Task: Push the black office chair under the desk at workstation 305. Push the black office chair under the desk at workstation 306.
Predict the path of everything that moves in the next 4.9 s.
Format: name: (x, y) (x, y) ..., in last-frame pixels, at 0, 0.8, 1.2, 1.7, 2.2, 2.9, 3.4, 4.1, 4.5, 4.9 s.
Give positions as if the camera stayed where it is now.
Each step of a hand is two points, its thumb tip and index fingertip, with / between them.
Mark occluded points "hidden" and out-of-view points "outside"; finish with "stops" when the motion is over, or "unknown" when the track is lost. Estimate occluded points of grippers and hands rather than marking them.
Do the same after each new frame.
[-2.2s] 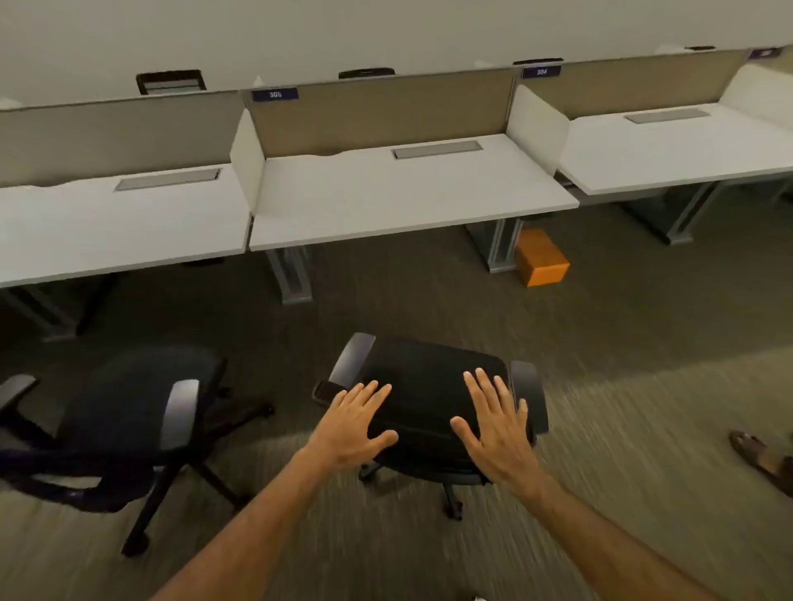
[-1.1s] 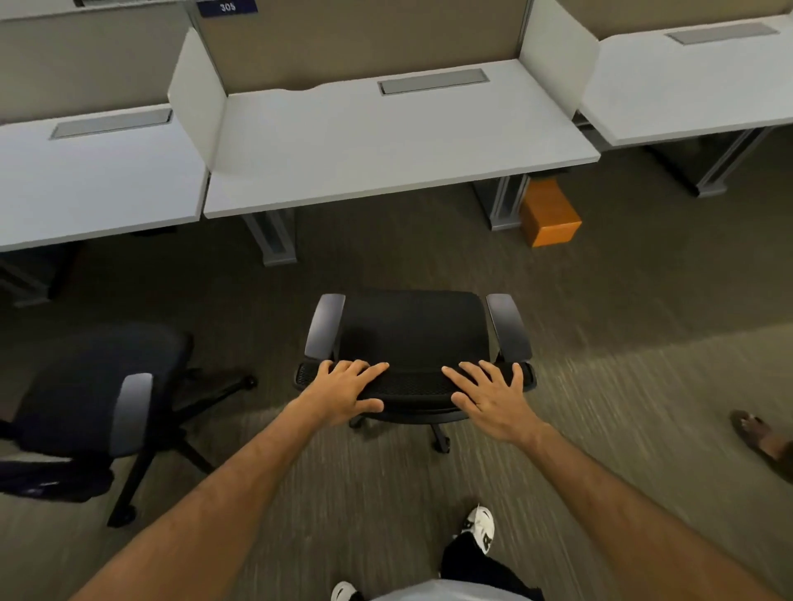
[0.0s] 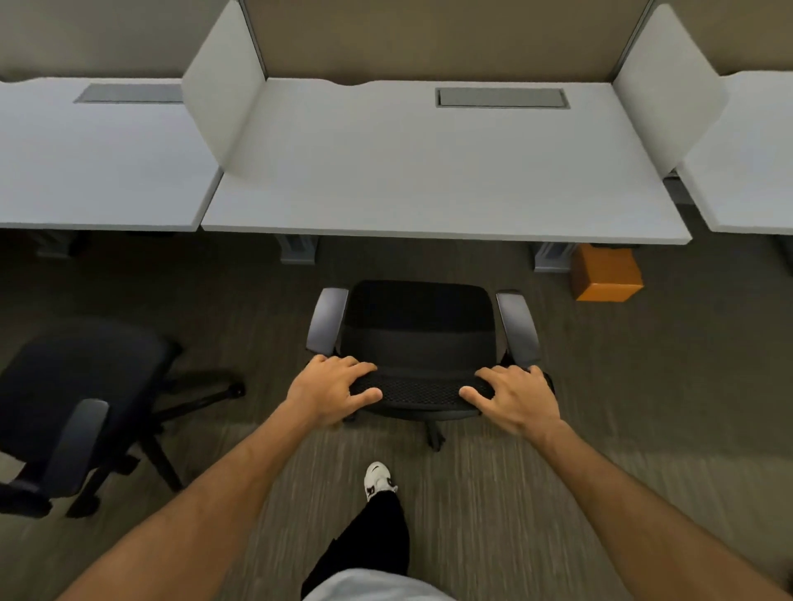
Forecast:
black mesh-back office chair: (419, 357) (430, 303) (429, 298) (395, 288) stops
black office chair with gray top bar: (81, 409) (81, 409) (81, 409) (81, 409) (81, 409) (81, 409) (81, 409) (81, 409) (81, 409) outside
left hand: (381, 387)/(373, 363) (399, 259)/(390, 255) (406, 236)/(395, 238) (314, 260)/(287, 249) (0, 453)/outside outside outside outside outside outside
right hand: (465, 385)/(478, 375) (466, 257)/(478, 266) (473, 234)/(482, 247) (364, 235)/(352, 224) (57, 377)/(21, 347) outside outside outside outside outside

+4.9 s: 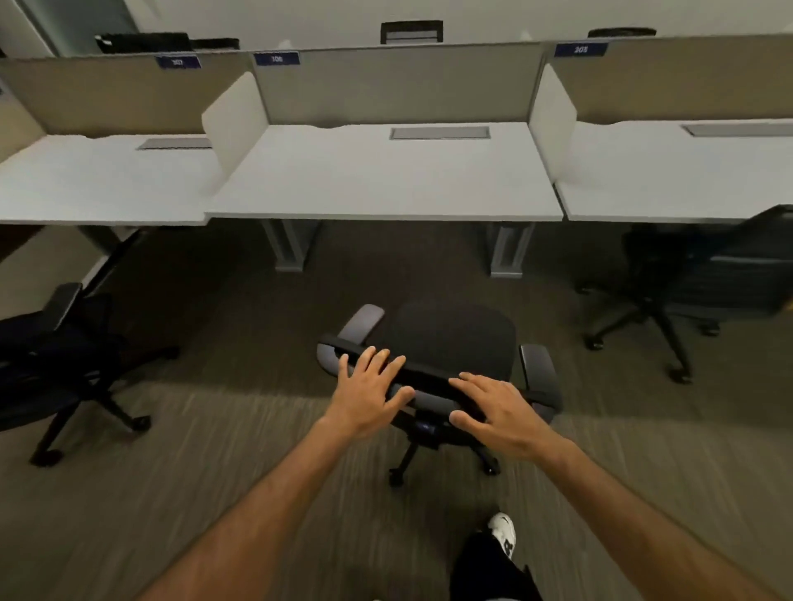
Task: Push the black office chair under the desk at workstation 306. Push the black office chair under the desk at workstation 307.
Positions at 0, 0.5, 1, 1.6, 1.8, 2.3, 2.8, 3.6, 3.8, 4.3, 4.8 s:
black office chair with gray top bar: (436, 378) (441, 378) (441, 373) (427, 333) (423, 325) (404, 294) (394, 283) (391, 277) (386, 276) (394, 308) (394, 308)
left hand: (409, 390)/(399, 360) (394, 379)/(385, 357) (404, 363)/(394, 348) (402, 298)/(390, 293) (392, 280)/(382, 277) (354, 232)/(349, 234) (339, 205)/(336, 207) (343, 188)/(340, 189) (345, 189)/(340, 188) (263, 197)/(240, 196) (35, 279)/outside
right hand: (454, 416)/(453, 382) (471, 418)/(485, 381) (490, 394)/(503, 360) (477, 313)/(486, 293) (463, 296)/(474, 278) (414, 248)/(429, 236) (392, 216)/(408, 210) (391, 195)/(407, 194) (393, 192)/(405, 196) (310, 175)/(304, 180) (73, 241)/(51, 236)

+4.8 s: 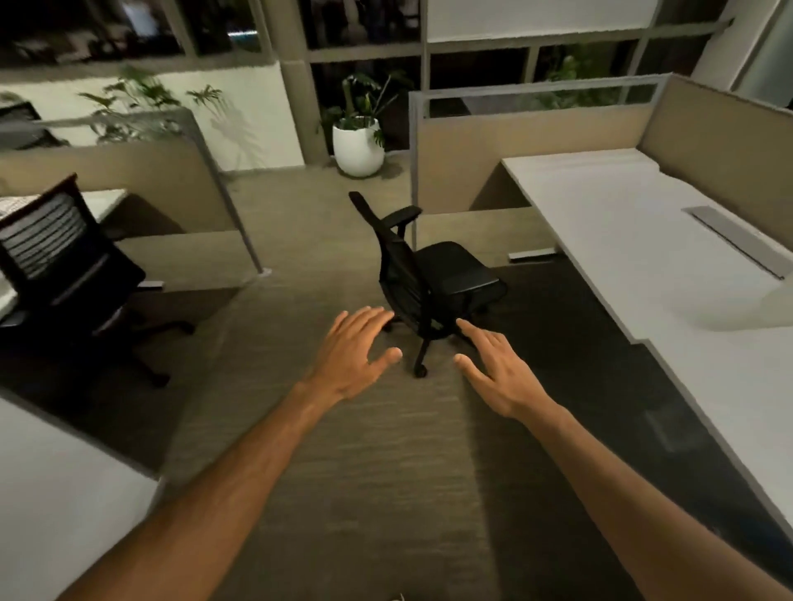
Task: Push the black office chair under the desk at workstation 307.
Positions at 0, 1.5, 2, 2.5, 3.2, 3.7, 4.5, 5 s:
black mesh-back office chair: (431, 279) (431, 279) (431, 279) (421, 271) (415, 266) (431, 252) (470, 228) (488, 214)
left hand: (394, 347)/(383, 310) (294, 174)/(298, 166) (341, 180)/(351, 175) (353, 203)/(368, 203) (360, 201)/(374, 209) (383, 193)/(395, 201) (435, 179)/(442, 189) (467, 172)/(473, 181)
right hand: (448, 349)/(454, 315) (316, 175)/(328, 166) (360, 194)/(375, 195) (367, 219)/(380, 220) (376, 214)/(389, 229) (396, 206)/(408, 223) (443, 193)/(454, 212) (472, 186)/(481, 202)

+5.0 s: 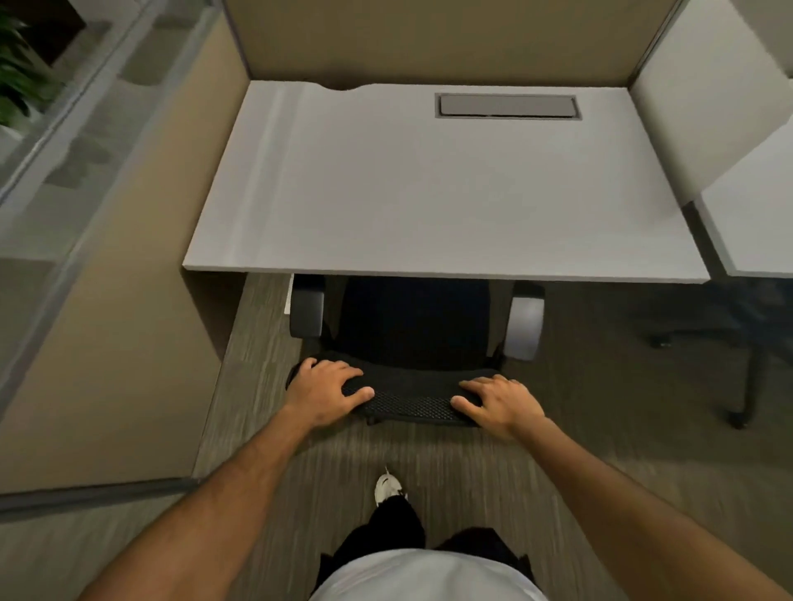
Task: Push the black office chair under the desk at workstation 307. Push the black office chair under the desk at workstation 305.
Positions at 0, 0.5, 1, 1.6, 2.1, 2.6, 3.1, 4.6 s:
black mesh-back office chair: (415, 357) (411, 340) (423, 344) (423, 344) (423, 344) hidden hidden hidden
left hand: (371, 385)/(359, 370) (378, 357)/(366, 347) (426, 335)/(412, 313) outside outside outside outside outside
right hand: (454, 395)/(463, 379) (464, 358)/(473, 354) (511, 341)/(516, 317) outside outside outside outside outside

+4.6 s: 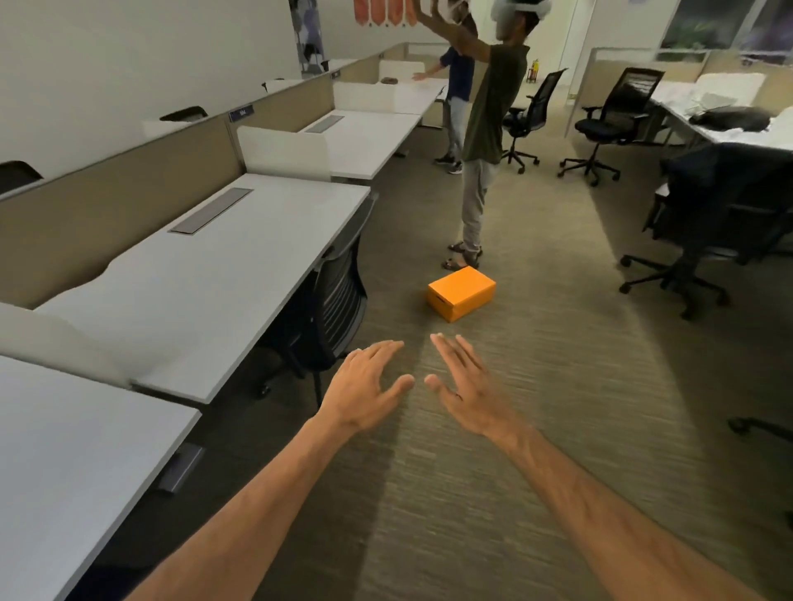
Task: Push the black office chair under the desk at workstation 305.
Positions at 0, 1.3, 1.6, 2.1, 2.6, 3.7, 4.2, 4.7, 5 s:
black mesh-back office chair: (328, 304) (328, 304) (328, 304) (343, 295) (342, 287) (335, 257) (335, 243) (351, 220) (351, 220)
left hand: (413, 371)/(401, 337) (365, 221)/(352, 219) (358, 228)/(343, 230) (351, 230)/(338, 242) (349, 228)/(337, 244) (330, 224)/(318, 241) (329, 227)/(317, 242) (331, 235)/(311, 241) (343, 238)/(324, 246)
right hand: (428, 370)/(434, 333) (384, 197)/(375, 194) (370, 209)/(358, 204) (362, 217)/(353, 220) (361, 210)/(355, 222) (341, 211)/(337, 220) (340, 211)/(336, 220) (348, 210)/(337, 211) (351, 220)/(334, 220)

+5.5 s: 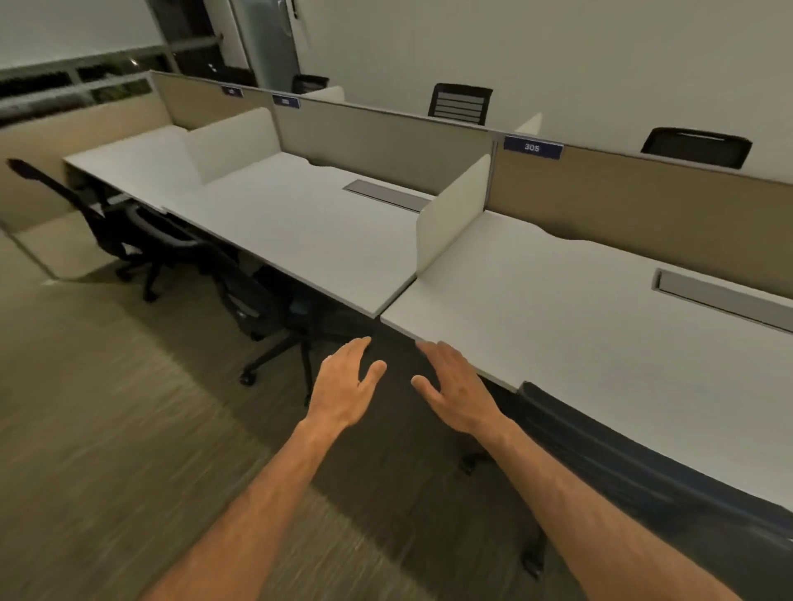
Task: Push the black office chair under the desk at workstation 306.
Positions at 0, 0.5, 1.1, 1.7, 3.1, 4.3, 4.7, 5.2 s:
black office chair with gray top bar: (254, 291) (254, 291) (254, 291) (254, 291) (256, 298) (263, 295) (268, 293) (271, 293)
left hand: (381, 360)/(368, 336) (160, 336)/(152, 319) (54, 288)/(21, 275) (35, 239)/(22, 225) (135, 216)/(158, 212) (152, 200)/(175, 205) (163, 198)/(184, 203) (170, 202)/(187, 205)
right hand: (413, 377)/(418, 340) (182, 334)/(192, 301) (78, 278)/(75, 249) (52, 229)/(67, 205) (152, 225)/(185, 228) (178, 218)/(205, 223) (192, 214)/(216, 220) (194, 213)/(220, 221)

